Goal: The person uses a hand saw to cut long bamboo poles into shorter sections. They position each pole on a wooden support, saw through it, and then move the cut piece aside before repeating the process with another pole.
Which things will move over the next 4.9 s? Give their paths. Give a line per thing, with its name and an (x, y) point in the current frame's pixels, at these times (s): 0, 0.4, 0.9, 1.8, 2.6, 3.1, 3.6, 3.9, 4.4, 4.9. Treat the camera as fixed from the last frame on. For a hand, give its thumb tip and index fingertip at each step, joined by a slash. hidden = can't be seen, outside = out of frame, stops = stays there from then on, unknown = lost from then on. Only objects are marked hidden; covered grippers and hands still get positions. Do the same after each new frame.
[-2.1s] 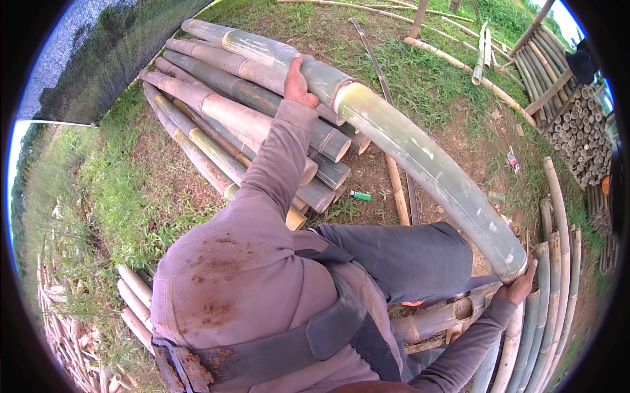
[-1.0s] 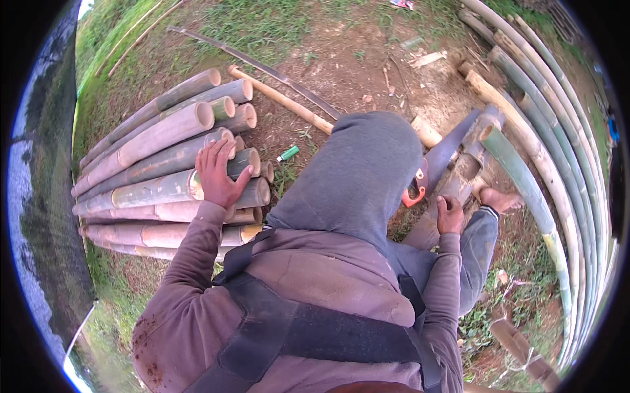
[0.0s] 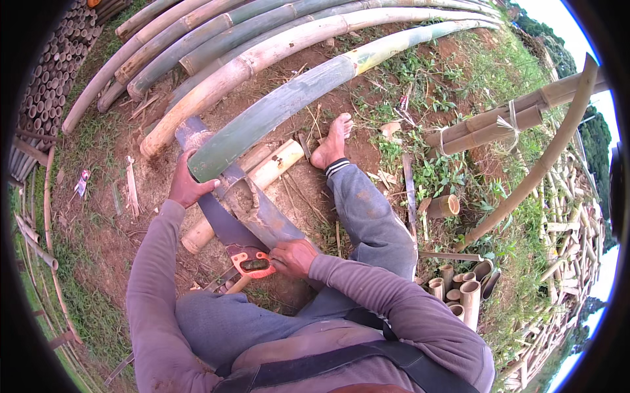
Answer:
long green bamboo pole: (349, 65) (381, 80) (338, 116) (239, 160) (190, 211) (190, 226) (195, 230) (192, 224) stops
long bamboo measuring strip: (219, 282) (219, 282) (219, 282) (219, 282) (219, 282) (219, 282) (219, 282) (219, 282) (153, 334) (170, 318)
left hand: (218, 184)/(195, 149) (239, 222)/(213, 185) (152, 294)/(130, 260) (129, 329)/(117, 277) (121, 318)/(123, 278) (97, 319)/(100, 306) (169, 299)/(168, 296) (219, 291)/(208, 281) (212, 297)/(202, 287) (189, 303)/(185, 295)
right hand: (274, 265)/(274, 258) (341, 139)/(326, 146) (252, 140)/(256, 155) (165, 224)/(168, 219) (172, 211)/(176, 209) (253, 189)/(233, 151) (256, 226)/(238, 203) (269, 291)/(254, 279) (267, 281)/(256, 271) (272, 287)/(256, 274)

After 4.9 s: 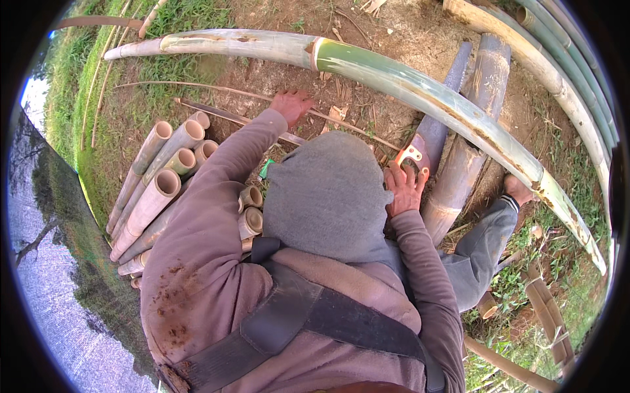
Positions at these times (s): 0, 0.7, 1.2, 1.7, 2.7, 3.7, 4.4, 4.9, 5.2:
long green bamboo pole: (384, 74) (384, 74) (384, 74) (379, 81) (388, 88) (388, 88) (427, 102) (434, 103) (424, 110)
long bamboo measuring strip: (271, 99) (195, 98) (225, 87) (315, 70) (176, 61) (217, 56) (264, 51) (266, 50) (241, 51)
left hand: (302, 110)/(307, 101) (289, 114)/(297, 101) (262, 89)/(231, 82) (230, 47)/(251, 43) (265, 74)/(290, 72) (242, 61)/(225, 62) (327, 73)/(333, 59) (329, 66)/(333, 52) (339, 67)/(342, 54)
right hand: (381, 190)/(388, 169) (390, 158)/(396, 134) (388, 150)/(398, 135) (405, 158)/(425, 141) (375, 105)/(391, 91) (364, 92)/(375, 74) (385, 182)/(395, 168) (397, 173)/(401, 165) (397, 173)/(406, 163)

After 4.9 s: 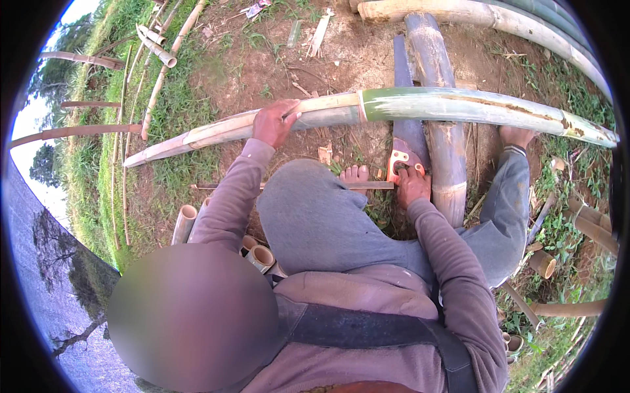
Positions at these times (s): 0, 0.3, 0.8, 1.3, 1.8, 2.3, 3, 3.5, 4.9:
long green bamboo pole: (379, 104) (375, 114) (393, 105) (407, 111) (395, 110) (390, 115) (384, 113) (380, 116) (376, 115)
hand saw with orange handle: (408, 136) (408, 136) (408, 136) (408, 136) (412, 139) (435, 207) (372, 143) (353, 158) (353, 156)
long bamboo measuring strip: (246, 120) (228, 126) (244, 121) (252, 118) (246, 118) (244, 120) (235, 126) (231, 129) (238, 127)
right hand: (401, 185)/(402, 175) (403, 185)/(407, 172) (396, 183)/(399, 172) (393, 181)/(393, 172) (396, 189)/(404, 172) (447, 271)/(453, 253) (362, 189)/(369, 189) (352, 197)/(358, 195) (365, 183)/(368, 190)

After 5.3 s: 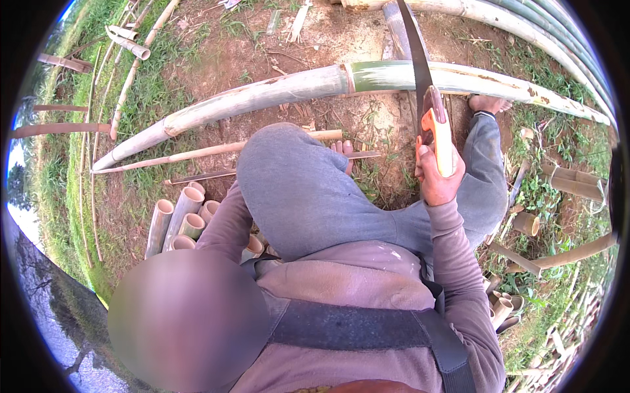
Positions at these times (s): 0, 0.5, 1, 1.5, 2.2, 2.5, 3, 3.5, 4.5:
long green bamboo pole: (364, 77) (359, 79) (404, 78) (406, 75) (410, 78) (402, 79) (391, 84) (408, 76) (406, 58)
hand saw with orange handle: (427, 93) (468, 104) (464, 86) (442, 97) (512, 129) (540, 155) (524, 145) (523, 118) (523, 118)
long bamboo measuring strip: (217, 150) (193, 157) stops
left hand: (283, 140)/(277, 124) (216, 104)/(231, 97) (254, 88)/(269, 85) (336, 107)/(325, 96) (310, 104)/(298, 71) (246, 93)/(220, 99) (218, 103)/(232, 99) (217, 95)/(226, 90) (345, 65)/(340, 32)
right hand: (420, 145)/(424, 150) (453, 164)/(454, 170) (450, 149)/(453, 153) (438, 158)/(441, 157) (474, 155)/(479, 161) (518, 172)/(524, 174) (499, 150)/(505, 155) (500, 72)/(492, 74) (500, 79)/(489, 86)

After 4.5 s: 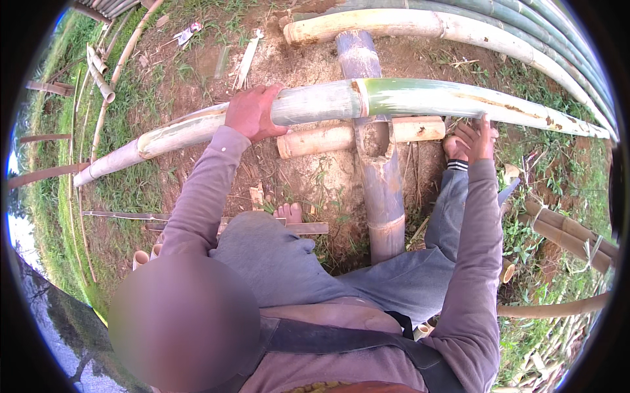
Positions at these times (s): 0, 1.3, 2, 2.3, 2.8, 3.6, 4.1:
hand saw with orange handle: (507, 192) (484, 181) (382, 154) (382, 153) (384, 110) (387, 189) (385, 156)
right hand: (484, 118)/(472, 121) (462, 249)/(473, 240) (377, 220)/(404, 197) (382, 221)/(401, 198) (391, 184)/(406, 167) (384, 249)/(402, 227) (387, 222)/(402, 202)

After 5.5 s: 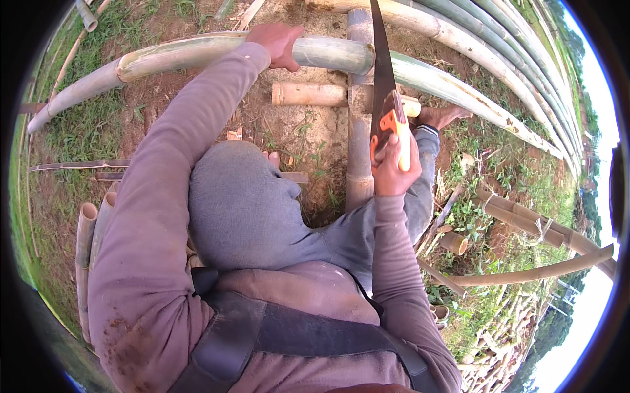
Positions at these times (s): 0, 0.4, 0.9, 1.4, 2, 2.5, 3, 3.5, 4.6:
hand saw with orange handle: (385, 88) (380, 153) (378, 142) (379, 119) (384, 68) (385, 167) (380, 140) (381, 116) (377, 121)
right hand: (393, 138)/(398, 129) (383, 206)/(395, 187) (382, 190)/(391, 174) (383, 166)/(391, 154) (383, 112)/(390, 109) (382, 221)/(387, 219) (374, 193)/(377, 192) (373, 162)/(379, 160) (369, 175)/(373, 175)

